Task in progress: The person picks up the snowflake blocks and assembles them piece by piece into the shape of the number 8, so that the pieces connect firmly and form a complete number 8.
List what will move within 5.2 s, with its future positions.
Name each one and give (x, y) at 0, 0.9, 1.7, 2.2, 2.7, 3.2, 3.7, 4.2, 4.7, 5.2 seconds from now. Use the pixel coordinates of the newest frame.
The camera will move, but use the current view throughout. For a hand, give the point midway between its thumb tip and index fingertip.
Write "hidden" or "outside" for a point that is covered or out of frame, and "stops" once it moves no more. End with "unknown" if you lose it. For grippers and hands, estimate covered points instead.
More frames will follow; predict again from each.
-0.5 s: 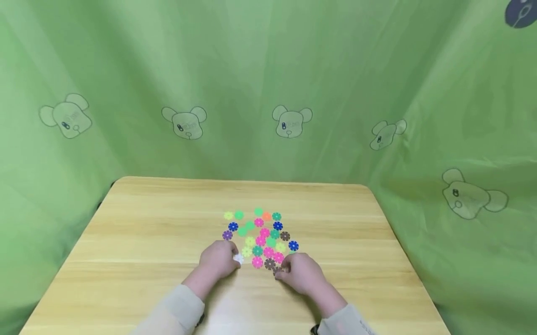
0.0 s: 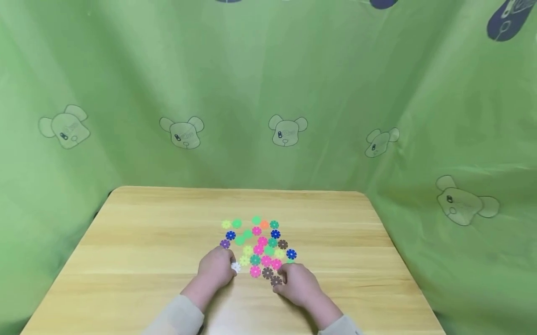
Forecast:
white snowflake block: (236, 267) (252, 260) (258, 258) (259, 254) (261, 253) (259, 246) (244, 242) stops
brown snowflake block: (276, 281) (271, 267) (268, 256) (268, 253) (269, 252) (269, 249) (256, 241) (256, 241) (261, 241) (262, 241)
brown snowflake block: (267, 273) (267, 273) (267, 273) (267, 273) (267, 273) (267, 273) (267, 272) (267, 273) (273, 242) (273, 241)
left hand: (248, 267) (262, 257) (270, 256) (270, 252) (272, 252) (278, 243) (268, 238) (268, 240) (272, 239) (273, 240)
right hand: (289, 278) (285, 265) (285, 254) (284, 252) (284, 251) (282, 247) (283, 264) (281, 273) (288, 240) (288, 236)

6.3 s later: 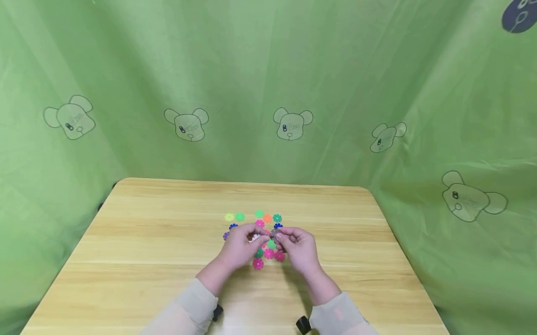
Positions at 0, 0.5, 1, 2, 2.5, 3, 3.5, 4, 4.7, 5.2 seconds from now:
white snowflake block: (255, 237) (256, 249) (255, 247) (252, 250) stops
brown snowflake block: (274, 234) (267, 232) (264, 229) (263, 233) (262, 236) (263, 235) (262, 237) (264, 240) (258, 238) hidden
pink snowflake block: (279, 256) (279, 256) (279, 256) (279, 259) (272, 234) (272, 234) (269, 236) (270, 238) (260, 231) (263, 234)
light green snowflake block: hidden hidden hidden hidden (286, 261) (286, 261) (286, 261) (286, 260) (286, 258) (280, 243)
right hand: (289, 231) (296, 240) (292, 255) (292, 256) (289, 232) (288, 232) (286, 235) (285, 237) (298, 256) (295, 241)

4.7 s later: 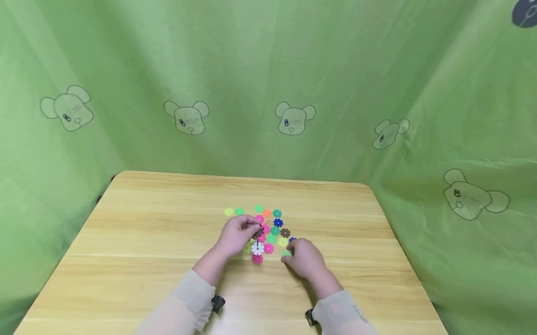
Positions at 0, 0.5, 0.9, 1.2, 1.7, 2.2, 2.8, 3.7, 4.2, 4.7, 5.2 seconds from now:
white snowflake block: (258, 248) (255, 247) (254, 250) (253, 252) (251, 255) (250, 260) (258, 259) (258, 259) (259, 260) (258, 264) (256, 267)
brown snowflake block: (258, 234) hidden hidden hidden hidden hidden (254, 244) (255, 243) (255, 244) (253, 247) (253, 249)
light green snowflake block: (286, 254) (280, 239) (278, 232) (277, 233) (277, 237) (275, 237) (264, 224) (263, 225) (263, 225) (262, 228) (264, 231)
yellow snowflake block: (283, 242) (283, 242) (283, 242) (283, 242) hidden hidden (281, 242) (282, 243) (276, 229) (273, 226) (270, 230)
left hand: (272, 225) (275, 228) (276, 230) (278, 231) (277, 233) (283, 234) (273, 226) (272, 226) (272, 227) stops
right hand: (297, 252) (295, 237) (295, 230) (293, 231) (293, 234) (290, 235) (299, 239) (295, 242) (291, 231) (288, 225) (286, 229)

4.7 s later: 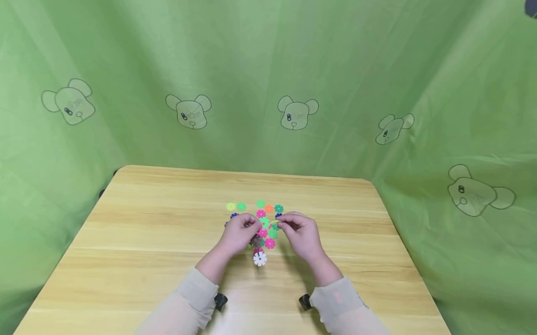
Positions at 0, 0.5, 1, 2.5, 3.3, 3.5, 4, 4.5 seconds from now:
white snowflake block: (260, 259) (258, 262) (257, 266) (256, 258) (257, 263) (258, 263) (279, 262) (276, 259)
brown snowflake block: (255, 242) (255, 244) (255, 248) hidden (253, 248) (253, 248) (264, 252) (262, 251)
light green snowflake block: (264, 223) (266, 226) (266, 231) hidden hidden hidden (258, 237) (256, 235)
blue snowflake block: hidden hidden hidden (278, 224) (276, 224) (276, 224) (266, 218) (264, 217)

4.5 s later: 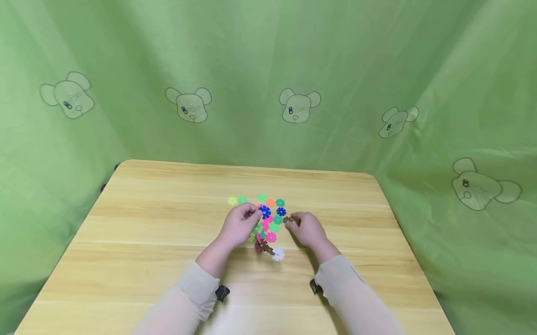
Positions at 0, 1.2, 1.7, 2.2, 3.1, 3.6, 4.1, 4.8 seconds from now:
white snowflake block: (278, 254) (275, 261) (269, 272) (282, 264) (273, 257) (270, 256) (268, 247) (263, 256)
brown snowflake block: (271, 251) (267, 255) (263, 264) (273, 259) (264, 252) (261, 251) hidden hidden
brown snowflake block: (263, 246) (260, 249) (257, 256) (265, 254) (256, 247) (253, 246) (255, 240) (250, 246)
brown snowflake block: (289, 221) (278, 215) (278, 218) (273, 214) (267, 210) (268, 212) (271, 214) (270, 216)
right hand: (302, 218) (292, 214) (292, 218) (294, 215) (294, 210) (296, 212) (299, 209) (295, 213)

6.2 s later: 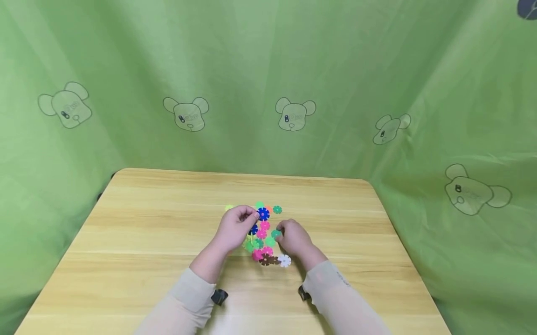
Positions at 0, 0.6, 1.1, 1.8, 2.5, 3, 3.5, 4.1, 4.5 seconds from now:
white snowflake block: (284, 261) (286, 264) (285, 271) (290, 252) (284, 254) (284, 254) (283, 255) stops
dark green snowflake block: (277, 234) (275, 215) (274, 220) (268, 209) (268, 215) (267, 215) (269, 218) stops
light green snowflake block: (269, 241) (269, 241) (269, 241) (269, 241) (269, 241) (274, 245) (283, 216) stops
right hand: (289, 233) (292, 215) (290, 219) (292, 231) (284, 243) (286, 246) (298, 213) (296, 215) (295, 216)

